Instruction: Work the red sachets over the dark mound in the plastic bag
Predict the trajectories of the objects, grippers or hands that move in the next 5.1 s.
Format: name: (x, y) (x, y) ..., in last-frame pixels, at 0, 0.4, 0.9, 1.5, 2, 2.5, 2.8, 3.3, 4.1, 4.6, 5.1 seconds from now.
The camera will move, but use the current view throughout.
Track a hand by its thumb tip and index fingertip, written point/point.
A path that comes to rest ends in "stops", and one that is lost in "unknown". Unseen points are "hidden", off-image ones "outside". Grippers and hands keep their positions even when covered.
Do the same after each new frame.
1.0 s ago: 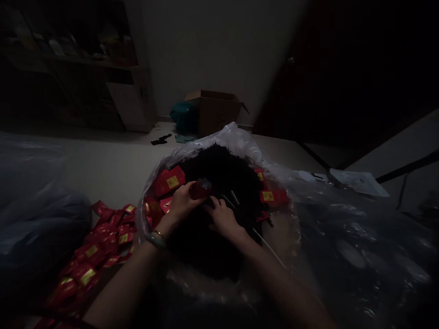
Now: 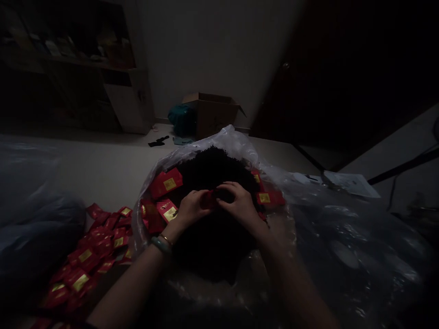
red sachet with gold label: (208, 199) (207, 199) (198, 191) (195, 189) (197, 190) (205, 195) (205, 196) (204, 196) (210, 199) (210, 199) (210, 209)
left hand: (210, 208)/(210, 193) (212, 209)/(210, 193) (206, 195)/(197, 183) (203, 192)/(195, 180) (203, 195)/(198, 181) (207, 201)/(206, 188) (207, 202)/(206, 188) (210, 203)/(203, 190) (211, 204)/(208, 199) (210, 199)/(212, 197) (215, 201)/(215, 200)
right hand: (219, 199)/(216, 189) (218, 196)/(215, 188) (213, 218)/(208, 199) (200, 233)/(191, 211) (210, 212)/(203, 208) (217, 194)/(217, 186) (217, 195)/(214, 182) (212, 198)/(209, 188) (217, 204)/(214, 201) (215, 202)/(212, 196) (214, 208)/(211, 204)

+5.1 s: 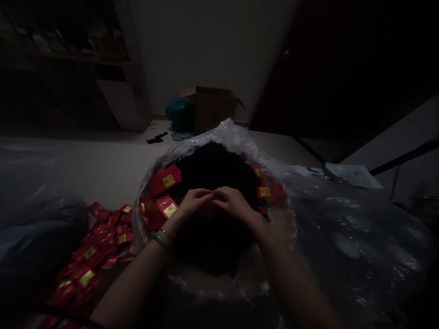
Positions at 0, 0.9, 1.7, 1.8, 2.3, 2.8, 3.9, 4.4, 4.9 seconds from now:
small black handheld heat sealer with white cord: hidden hidden hidden hidden (230, 197) (230, 188) (216, 193) stops
left hand: (214, 196)/(215, 195) (214, 192)/(210, 193) (220, 200)/(216, 199) (222, 204)/(217, 199) (218, 197)/(213, 194) (216, 197)/(213, 194) (221, 209)/(218, 204) stops
right hand: (213, 203)/(211, 199) (214, 191)/(216, 190) (215, 191)/(214, 192) (215, 191)/(215, 192) (233, 209)/(236, 197) (228, 196)/(227, 186) (219, 199)/(215, 194) (219, 206)/(217, 192) (218, 200)/(215, 196)

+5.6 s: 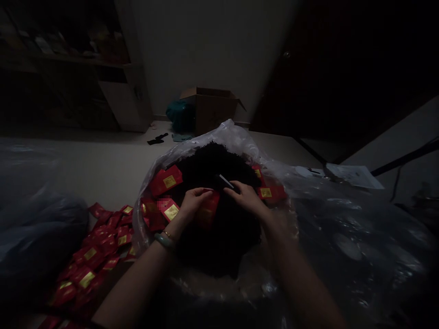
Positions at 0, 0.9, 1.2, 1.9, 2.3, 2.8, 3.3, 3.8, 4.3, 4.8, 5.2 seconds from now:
red sachet with gold label: (208, 207) (214, 215) (219, 186) hidden hidden hidden hidden hidden hidden hidden hidden
red sachet with gold label: hidden hidden hidden (166, 191) (200, 190) (210, 196) (209, 198) (211, 201) (216, 190) (213, 198) (212, 198)
small black handheld heat sealer with white cord: (228, 184) (227, 196) (227, 201) hidden hidden hidden hidden hidden hidden hidden hidden
left hand: (214, 193)/(213, 190) (214, 190)/(212, 200) (199, 196)/(202, 195) (181, 200)/(185, 196) (182, 181)/(185, 172) (210, 195)/(210, 195) (213, 195)/(210, 195) (209, 197)/(212, 196) (209, 200)/(211, 184) (211, 203)/(212, 191) (211, 206)/(213, 191)
right hand: (224, 190)/(225, 184) (218, 195)/(218, 198) (234, 176)/(233, 178) (212, 195)/(208, 195) (212, 195)/(212, 184) (221, 190)/(217, 174) (221, 189)/(215, 177) (217, 193)/(216, 197) (219, 189)/(219, 192) (211, 195)/(206, 201) (213, 190)/(201, 197)

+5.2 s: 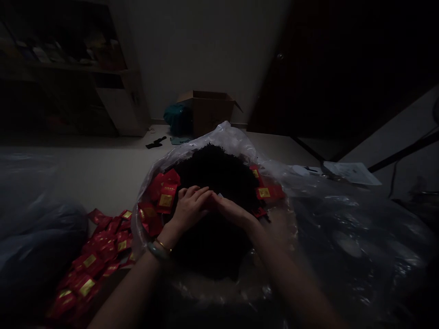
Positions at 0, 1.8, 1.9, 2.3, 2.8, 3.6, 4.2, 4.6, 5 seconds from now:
red sachet with gold label: (210, 200) (207, 203) (204, 203) (192, 198) (192, 202) (195, 199) (191, 197) stops
small black handheld heat sealer with white cord: hidden hidden hidden (221, 198) (228, 196) (233, 195) stops
left hand: (209, 208)/(211, 193) (205, 209)/(206, 200) (202, 208)/(203, 199) (196, 204)/(194, 193) (197, 210)/(195, 201) (199, 208)/(196, 200) (196, 207)/(194, 197) (195, 206)/(194, 196) (198, 205)/(196, 193)
right hand: (210, 192)/(199, 199) (209, 195)/(207, 206) (214, 191)/(210, 202) (219, 210)/(222, 193) (229, 200)/(238, 179) (201, 196)/(202, 187) (203, 213)/(201, 186) (198, 220)/(195, 201) (207, 234)/(202, 205)

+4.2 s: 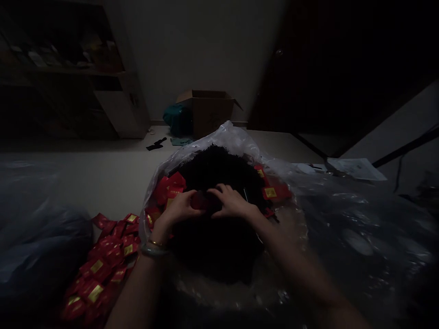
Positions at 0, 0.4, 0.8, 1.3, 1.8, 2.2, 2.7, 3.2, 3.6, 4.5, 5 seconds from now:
red sachet with gold label: (199, 201) (198, 201) (198, 199) (197, 196) (198, 193) (200, 193) (203, 194) (218, 197) stops
left hand: (204, 211)/(201, 200) (203, 210)/(201, 200) (206, 208)/(203, 196) (205, 205)/(201, 194) (206, 201)/(201, 187) (208, 200)/(204, 187) (208, 200)/(206, 187) (220, 207)/(219, 193) stops
right hand: (211, 216)/(207, 189) (206, 223)/(201, 203) (216, 238)/(210, 208) (219, 240)/(205, 216) (215, 236)/(205, 212) (215, 224)/(210, 203) (217, 221)/(210, 218) (241, 177)/(239, 175) (253, 172)/(236, 171) (221, 195)/(215, 193) (225, 193)/(221, 191)

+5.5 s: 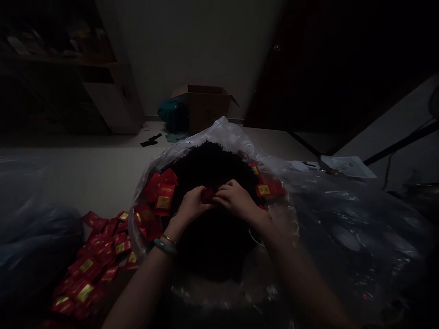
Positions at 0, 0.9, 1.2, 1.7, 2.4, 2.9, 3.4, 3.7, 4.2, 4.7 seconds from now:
red sachet with gold label: (208, 196) (213, 191) (216, 197) (212, 195) (216, 201) (212, 200) (214, 197) (213, 198) (215, 198) (211, 197)
left hand: (214, 204)/(208, 196) (208, 204)/(208, 208) (212, 215)/(214, 189) (212, 203)/(213, 192) (217, 193)/(215, 188) (212, 190)/(209, 189) (214, 195)/(212, 187) (210, 189)/(209, 188) (214, 193)/(215, 192) (215, 202)/(215, 197)
right hand: (213, 200)/(212, 203) (219, 187)/(218, 191) (223, 194)/(218, 199) (231, 186)/(220, 186) (216, 191)/(220, 189) (218, 190)/(216, 191) (217, 193)/(214, 190) (219, 191)/(217, 190) (218, 192)/(216, 191) (233, 201)/(241, 192)

